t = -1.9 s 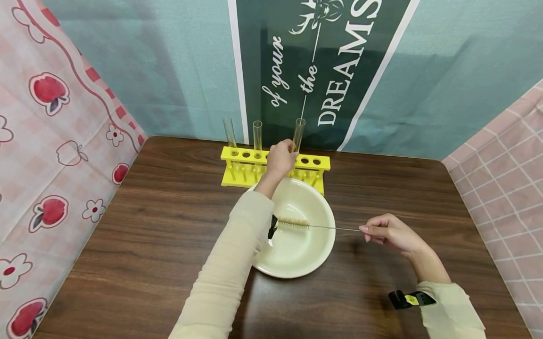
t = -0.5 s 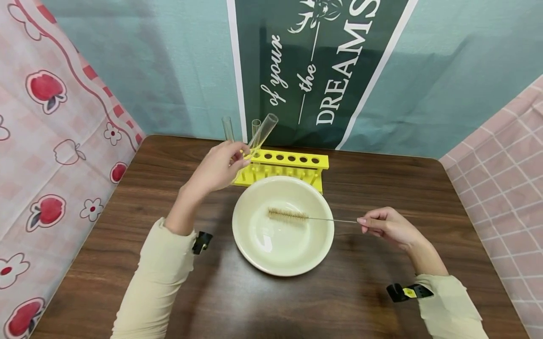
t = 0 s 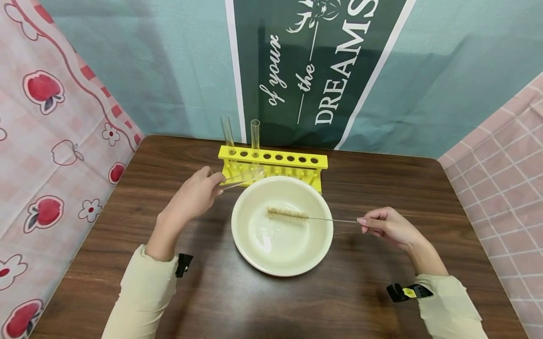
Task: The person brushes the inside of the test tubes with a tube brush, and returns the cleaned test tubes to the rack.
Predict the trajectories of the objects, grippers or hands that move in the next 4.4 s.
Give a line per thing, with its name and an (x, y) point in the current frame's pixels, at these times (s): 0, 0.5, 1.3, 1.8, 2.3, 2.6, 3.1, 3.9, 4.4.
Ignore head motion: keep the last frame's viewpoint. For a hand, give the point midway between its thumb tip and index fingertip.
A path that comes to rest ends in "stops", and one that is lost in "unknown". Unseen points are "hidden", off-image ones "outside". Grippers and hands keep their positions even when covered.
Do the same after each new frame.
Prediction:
clear glass test tube: (227, 185) (213, 202) (219, 207) (223, 212) (226, 214) (227, 214) (228, 211) (234, 206) (241, 204)
left hand: (226, 187) (217, 203) (224, 210) (227, 215) (229, 218) (230, 218) (231, 217) (238, 212) (242, 208)

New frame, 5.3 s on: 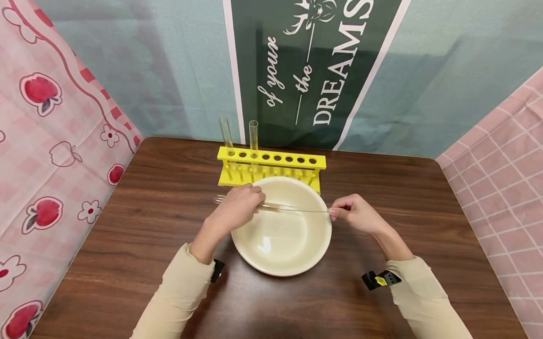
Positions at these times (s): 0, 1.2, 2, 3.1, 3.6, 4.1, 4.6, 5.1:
clear glass test tube: (258, 204) (262, 201) (262, 199) (232, 197) (218, 200) (223, 201) stops
wire-handled tube brush: (286, 209) (274, 204) (279, 202) (307, 207) (323, 210) (319, 211) stops
left hand: (262, 208) (264, 202) (259, 198) (229, 199) (213, 201) (223, 205) stops
right hand: (336, 217) (324, 218) (333, 214) (363, 216) (379, 221) (374, 221) (377, 219) (374, 217)

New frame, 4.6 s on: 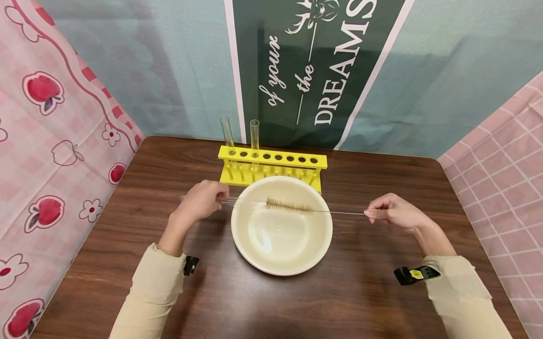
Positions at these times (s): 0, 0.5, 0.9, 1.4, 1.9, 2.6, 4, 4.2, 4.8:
clear glass test tube: (225, 201) (227, 202) (233, 202) (242, 199) (251, 198) (262, 200) (260, 200) (257, 199) (244, 196)
wire-handled tube brush: (322, 211) (320, 213) (313, 210) (301, 208) (286, 205) (271, 202) (276, 203) (280, 203) (294, 205)
left hand: (225, 205) (227, 206) (231, 206) (233, 200) (242, 195) (254, 197) (257, 201) (256, 201) (243, 197)
right hand: (379, 219) (375, 217) (368, 216) (354, 216) (336, 213) (318, 213) (331, 216) (334, 216) (350, 216)

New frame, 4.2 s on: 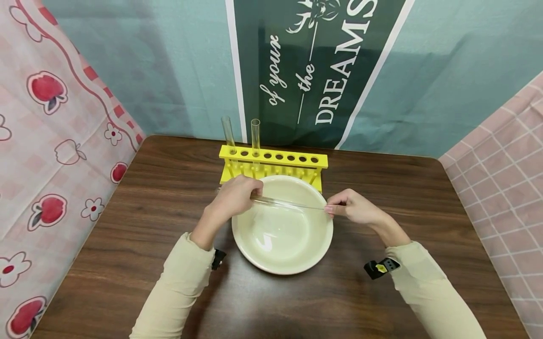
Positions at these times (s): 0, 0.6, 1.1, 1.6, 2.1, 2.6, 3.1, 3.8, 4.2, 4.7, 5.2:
clear glass test tube: (258, 198) (245, 195) (230, 194) (221, 195) (227, 197) (232, 200) (242, 198) (260, 199) stops
wire-handled tube brush: (281, 202) (295, 204) (312, 206) (323, 207) (319, 209) (314, 209) (300, 207) (274, 201) (269, 201) (270, 202) (275, 203)
left hand: (257, 200) (243, 196) (228, 198) (218, 198) (222, 202) (228, 204) (233, 197) (252, 195) (254, 196) (260, 201) (261, 201)
right hand: (335, 215) (351, 215) (369, 217) (379, 218) (375, 218) (370, 217) (352, 217) (323, 213) (319, 213) (321, 212) (327, 215)

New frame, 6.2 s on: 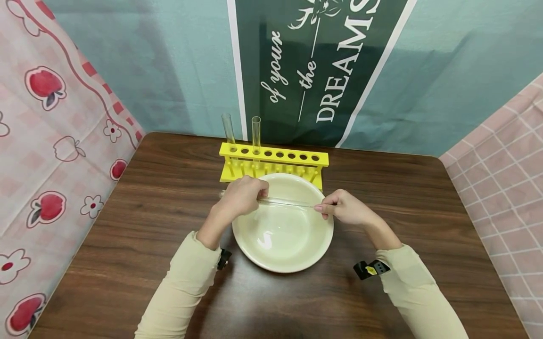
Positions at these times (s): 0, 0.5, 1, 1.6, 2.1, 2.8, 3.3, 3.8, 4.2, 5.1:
clear glass test tube: (264, 199) (260, 198) (252, 196) (241, 194) (222, 193) (227, 197) (230, 199) (236, 201) (242, 201) (263, 202)
wire-handled tube brush: (273, 201) (279, 201) (288, 201) (303, 203) (324, 207) (323, 212) (322, 214) (314, 212) (303, 210) (272, 204)
left hand: (262, 200) (258, 199) (249, 196) (238, 194) (219, 194) (224, 198) (225, 200) (233, 202) (240, 203) (256, 200)
right hand: (328, 215) (335, 214) (347, 211) (361, 215) (381, 220) (382, 224) (380, 225) (371, 222) (358, 222) (323, 220)

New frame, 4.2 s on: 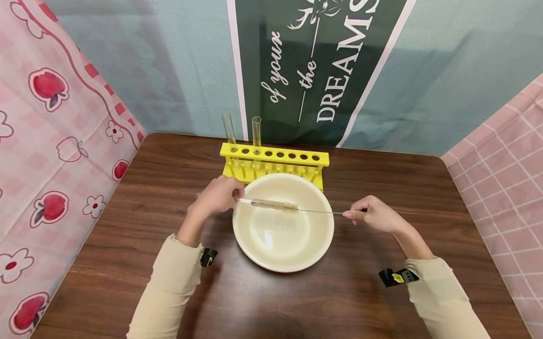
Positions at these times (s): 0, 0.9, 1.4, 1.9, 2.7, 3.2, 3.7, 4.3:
clear glass test tube: (243, 201) (263, 201) (265, 200) (264, 199) (251, 196) (236, 193) (207, 188) (228, 170)
wire-handled tube brush: (304, 210) (272, 204) (272, 202) (278, 202) (292, 203) (310, 204) (332, 210) (319, 215)
left hand: (241, 203) (257, 199) (262, 201) (263, 202) (250, 197) (232, 197) (208, 191) (229, 177)
right hand: (358, 221) (323, 220) (323, 217) (333, 216) (350, 215) (370, 216) (392, 224) (372, 225)

